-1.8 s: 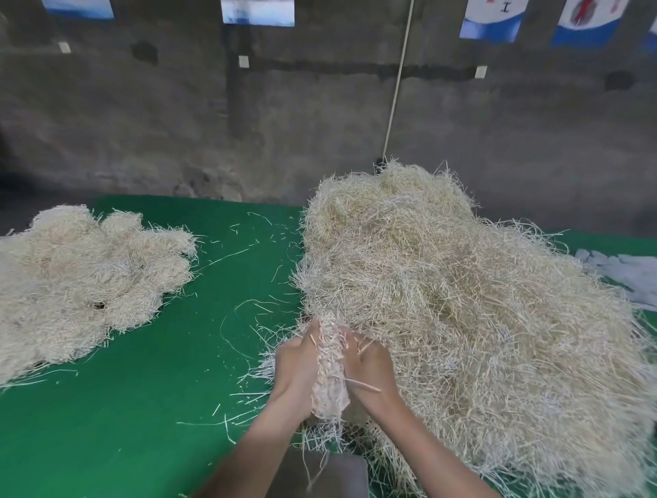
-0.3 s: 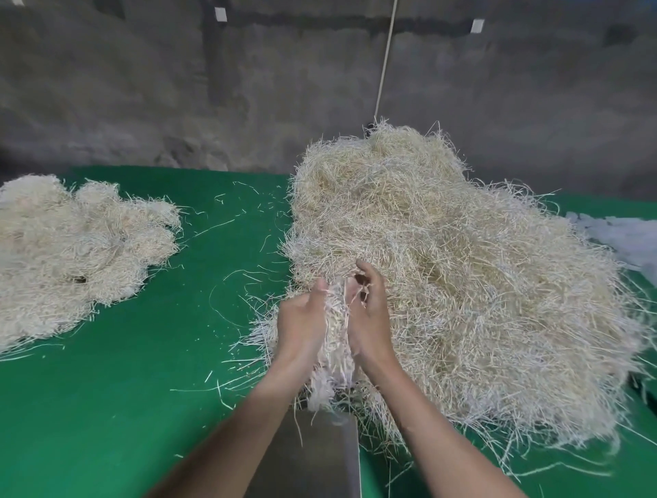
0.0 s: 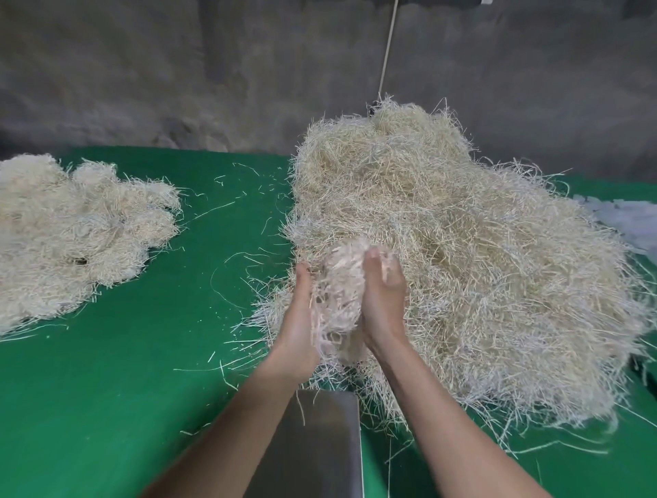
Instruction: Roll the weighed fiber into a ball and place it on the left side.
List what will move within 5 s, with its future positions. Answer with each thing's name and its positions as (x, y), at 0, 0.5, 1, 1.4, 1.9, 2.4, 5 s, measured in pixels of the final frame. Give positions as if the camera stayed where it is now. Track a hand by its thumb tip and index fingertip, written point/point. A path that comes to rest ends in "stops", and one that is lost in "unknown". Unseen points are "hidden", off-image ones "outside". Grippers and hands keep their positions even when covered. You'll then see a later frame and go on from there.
ball of pale shredded fiber: (339, 296) (315, 306) (331, 284) (335, 302) (335, 279) (306, 310) hidden
left hand: (311, 264)/(349, 271) (303, 276)/(317, 276) (305, 241)/(312, 254) (324, 264)/(333, 270) (343, 273)/(308, 255) (319, 296)/(296, 277) unknown
right hand: (365, 251)/(376, 248) (320, 283)/(308, 301) (357, 235)/(370, 235) (356, 240)/(346, 252) (369, 251)/(374, 251) (321, 278)/(333, 262) unknown

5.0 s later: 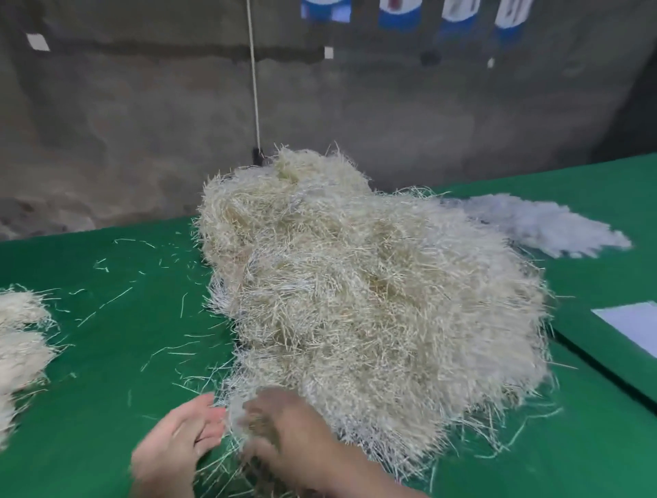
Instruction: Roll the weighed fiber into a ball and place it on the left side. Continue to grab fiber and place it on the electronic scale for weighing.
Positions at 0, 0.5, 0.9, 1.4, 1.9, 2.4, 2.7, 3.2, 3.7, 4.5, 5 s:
ball of pale shredded fiber: hidden hidden (400, 240) (384, 269) (361, 209) (327, 218) (337, 223) (346, 193) (374, 286) (357, 208) (318, 237)

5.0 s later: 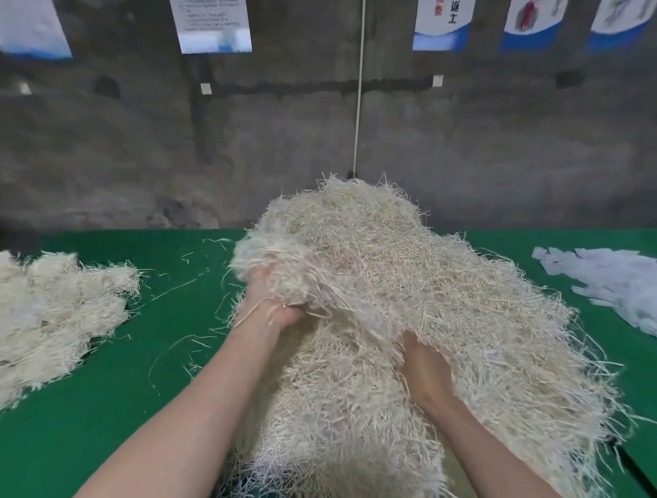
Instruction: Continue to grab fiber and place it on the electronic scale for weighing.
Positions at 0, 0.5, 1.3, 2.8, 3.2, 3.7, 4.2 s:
ball of pale shredded fiber: (282, 269) (254, 235) (260, 310) outside outside outside outside
left hand: (275, 253)/(300, 255) (253, 222)/(275, 225) (274, 301)/(291, 298) (89, 471)/(88, 422) outside/(157, 479) outside/(160, 442) outside/(135, 479)
right hand: (399, 355)/(404, 341) (292, 316)/(329, 225) (306, 333)/(309, 290) outside/(216, 429) outside/(113, 436) (250, 412)/(245, 416) outside/(253, 457)

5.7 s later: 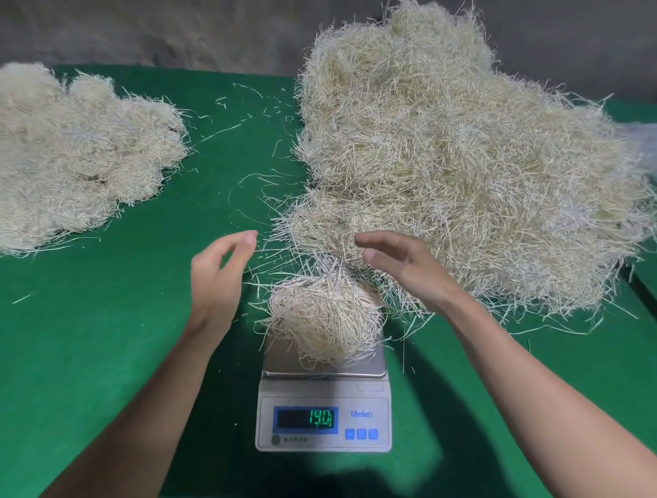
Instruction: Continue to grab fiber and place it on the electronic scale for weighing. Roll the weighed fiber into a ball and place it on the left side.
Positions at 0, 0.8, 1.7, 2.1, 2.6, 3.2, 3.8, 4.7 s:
ball of pale shredded fiber: (323, 318) (323, 318) (331, 217) (354, 207) (387, 237) (382, 213) (382, 192) (382, 201)
left hand: (251, 239)/(261, 229) (254, 246)/(261, 240) (313, 205)/(338, 200) (332, 179)/(357, 200) (379, 174)/(384, 169) (366, 171)/(367, 175) (344, 129)/(355, 153) (355, 156)/(361, 187)
right hand: (359, 253)/(350, 236) (358, 259)/(354, 239) (304, 252)/(304, 184) (348, 188)/(348, 157) (371, 148)/(391, 112) (386, 151)/(384, 183) (395, 138)/(380, 136) (393, 156)/(392, 174)

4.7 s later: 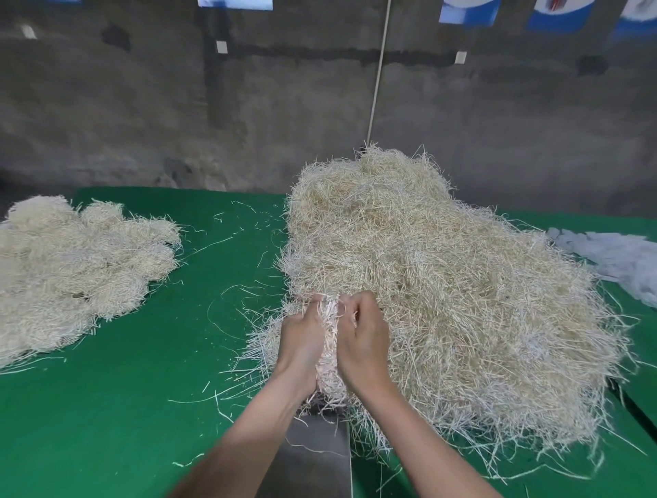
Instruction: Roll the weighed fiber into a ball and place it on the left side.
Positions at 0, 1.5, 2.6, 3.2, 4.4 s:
ball of pale shredded fiber: (328, 344) (339, 346) (352, 351) (360, 366) (105, 327)
left hand: (313, 291)/(319, 319) (341, 287)/(340, 294) (339, 316)/(333, 311) (361, 332)/(334, 336) (100, 324)/(98, 322)
right hand: (343, 295)/(343, 312) (346, 280)/(341, 266) (351, 320)/(352, 309) (375, 329)/(360, 314) (188, 377)/(192, 357)

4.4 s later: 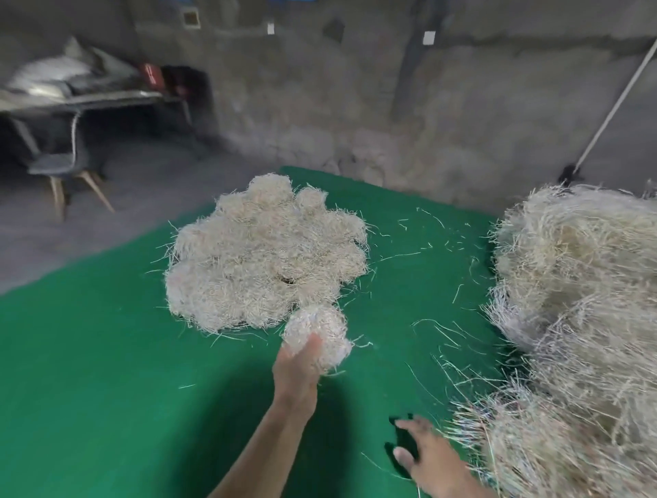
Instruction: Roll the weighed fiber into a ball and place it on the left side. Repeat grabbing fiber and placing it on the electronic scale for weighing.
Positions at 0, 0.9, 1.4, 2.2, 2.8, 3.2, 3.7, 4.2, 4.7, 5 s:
ball of pale shredded fiber: (317, 337) (287, 318) (322, 335) (474, 409) stops
left hand: (323, 341)/(318, 333) (304, 342)/(310, 320) unknown
right hand: (391, 441)/(392, 409) (403, 457)/(395, 411) (451, 455)/(446, 448) outside outside outside outside outside outside outside

